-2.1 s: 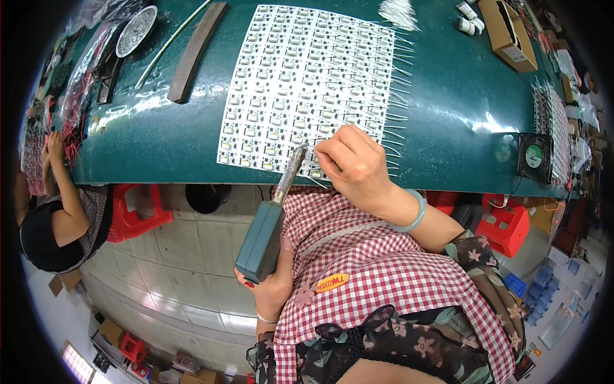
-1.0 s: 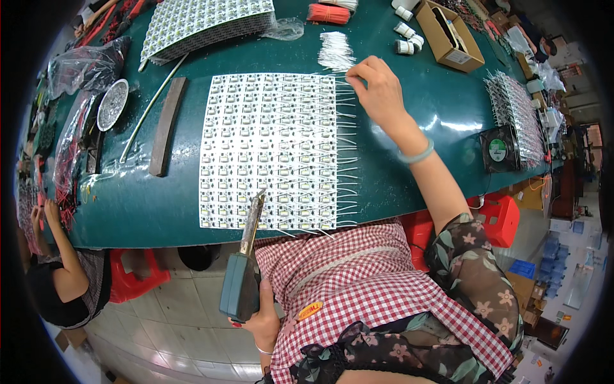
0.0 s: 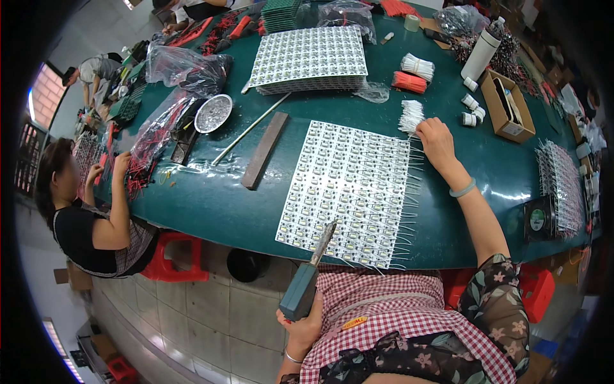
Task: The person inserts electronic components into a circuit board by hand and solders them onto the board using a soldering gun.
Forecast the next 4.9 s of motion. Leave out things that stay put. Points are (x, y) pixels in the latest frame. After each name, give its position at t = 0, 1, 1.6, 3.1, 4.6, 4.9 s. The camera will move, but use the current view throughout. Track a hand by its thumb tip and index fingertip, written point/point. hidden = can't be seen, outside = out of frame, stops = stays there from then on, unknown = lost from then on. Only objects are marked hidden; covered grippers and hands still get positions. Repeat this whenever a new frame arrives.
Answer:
teal soldering gun: (303, 281) (306, 273) (295, 271) (291, 291) (309, 294) (304, 298)
short white wire: hidden hidden (429, 134) (345, 236) (345, 242) (345, 242)
left hand: (321, 298)/(313, 292) (329, 292)/(307, 281) (323, 285)/(308, 273) (312, 306)/(292, 290) (319, 307)/(312, 303) (318, 309)/(310, 305)
right hand: (419, 132)/(420, 131) (426, 134)/(427, 132) (441, 131)/(440, 131) (359, 240)/(356, 237) stops

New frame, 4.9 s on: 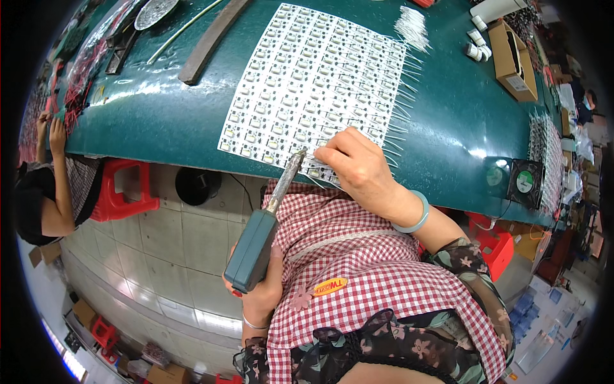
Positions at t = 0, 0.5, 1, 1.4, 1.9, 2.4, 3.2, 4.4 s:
teal soldering gun: (257, 234) (253, 238) (257, 237) (260, 234) (251, 241) (253, 238) (259, 233) (237, 244)
short white wire: (312, 158) (313, 162) (309, 161) (309, 163) (308, 163) (308, 163) (308, 162) (280, 167)
left hand: (275, 249)/(265, 243) (271, 251)/(259, 243) (273, 253)/(261, 245) (273, 253)/(262, 247) (270, 253)/(258, 246) (270, 252)/(258, 245) (274, 251)/(263, 243) (255, 256)/(240, 246)
right hand: (334, 160)/(324, 156) (332, 169)/(327, 159) (327, 173)/(321, 162) stops

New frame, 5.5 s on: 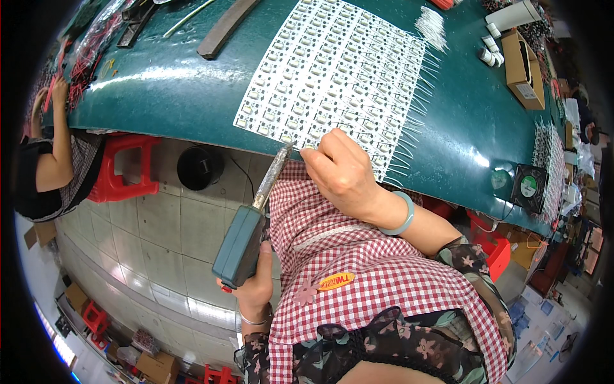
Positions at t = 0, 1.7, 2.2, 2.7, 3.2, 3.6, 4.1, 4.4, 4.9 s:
teal soldering gun: (246, 229) (243, 231) (246, 227) (251, 222) (245, 228) (246, 225) (250, 216) (252, 214) (247, 218)
short white wire: (297, 150) hidden (305, 151) (306, 152) (305, 152) (310, 155) stops
left hand: (262, 245)/(249, 233) (263, 244)/(250, 233) (265, 240)/(252, 228) (268, 240)/(257, 230) (264, 244)/(250, 232) (266, 242)/(247, 224) (268, 232)/(256, 221) stops

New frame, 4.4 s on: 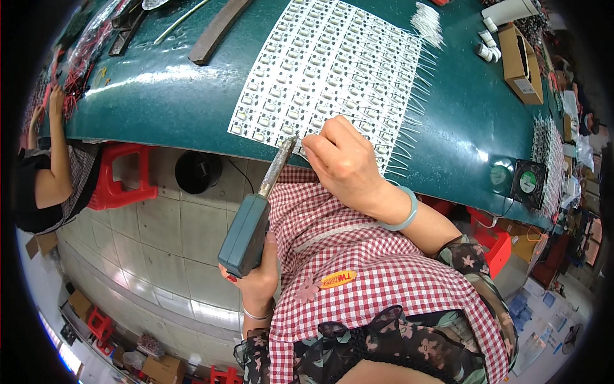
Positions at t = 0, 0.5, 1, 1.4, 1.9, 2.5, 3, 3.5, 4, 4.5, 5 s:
teal soldering gun: (251, 219) (246, 223) (250, 217) (249, 220) (239, 227) (238, 223) (238, 221) (249, 215) (258, 213) (252, 219) (235, 211)
left hand: (268, 236)/(258, 227) (266, 237)/(254, 227) (268, 234)/(255, 225) (267, 234)/(255, 225) (262, 236)/(243, 223) (262, 234)/(243, 221) (263, 232)/(241, 219) (269, 229)/(255, 218) (274, 228)/(262, 221) (273, 234)/(259, 225) (271, 230)/(243, 209)

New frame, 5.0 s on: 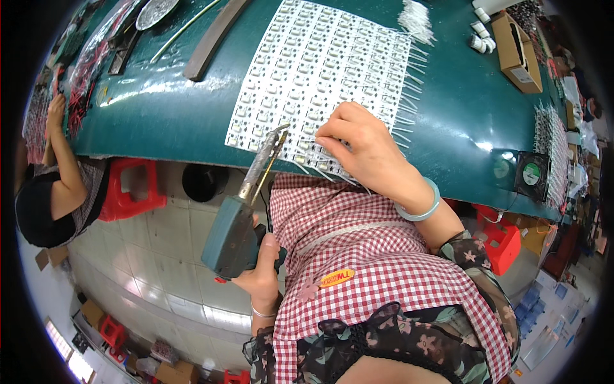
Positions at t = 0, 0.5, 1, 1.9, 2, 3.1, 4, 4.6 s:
teal soldering gun: (235, 221) (226, 190) (218, 183) (219, 172) (218, 173) (212, 179) (207, 181) (206, 197)
small bunch of white wires: hidden hidden hidden (404, 32) (404, 32) (411, 34) (427, 51) (401, 89)
left hand: (270, 237)/(243, 219) (252, 236)/(247, 200) (252, 227)/(242, 192) (259, 222)/(249, 186) (258, 222)/(249, 186) (249, 225)/(241, 188) (242, 225)/(230, 187) (239, 231)/(223, 197)
right hand: (330, 136)/(329, 132) (425, 53)/(427, 47) (413, 42)/(415, 41) (420, 35)/(421, 34) (420, 35)/(421, 34) (423, 27)/(423, 29) (443, 47)/(439, 48) (385, 84)/(380, 76)

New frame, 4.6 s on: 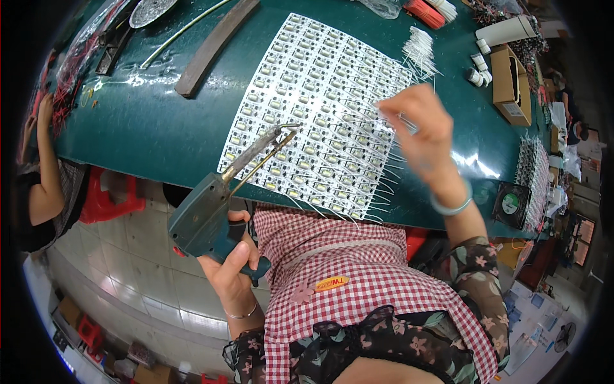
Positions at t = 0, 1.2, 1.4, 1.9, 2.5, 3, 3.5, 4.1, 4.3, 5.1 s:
teal soldering gun: (208, 206) (247, 239) (245, 237) (225, 244) (233, 240) (243, 240) (249, 237) (243, 242) (250, 238) (239, 240)
small bunch of white wires: (402, 120) (299, 168) (300, 168) (299, 167) (310, 160) (303, 156) stops
left hand: (241, 242)/(224, 207) (265, 262)/(250, 246) (263, 260)/(247, 247) (256, 264)/(233, 243) (258, 262)/(233, 239) (263, 262)/(245, 241) (265, 262)/(251, 244) (264, 265)/(246, 244) (265, 264)/(251, 244) (266, 263)/(240, 238)
right hand: (388, 113)/(385, 106) (314, 179)/(306, 166) (314, 180)/(307, 166) (314, 179)/(307, 167) (331, 170)/(322, 161) (320, 166)/(314, 159) stops

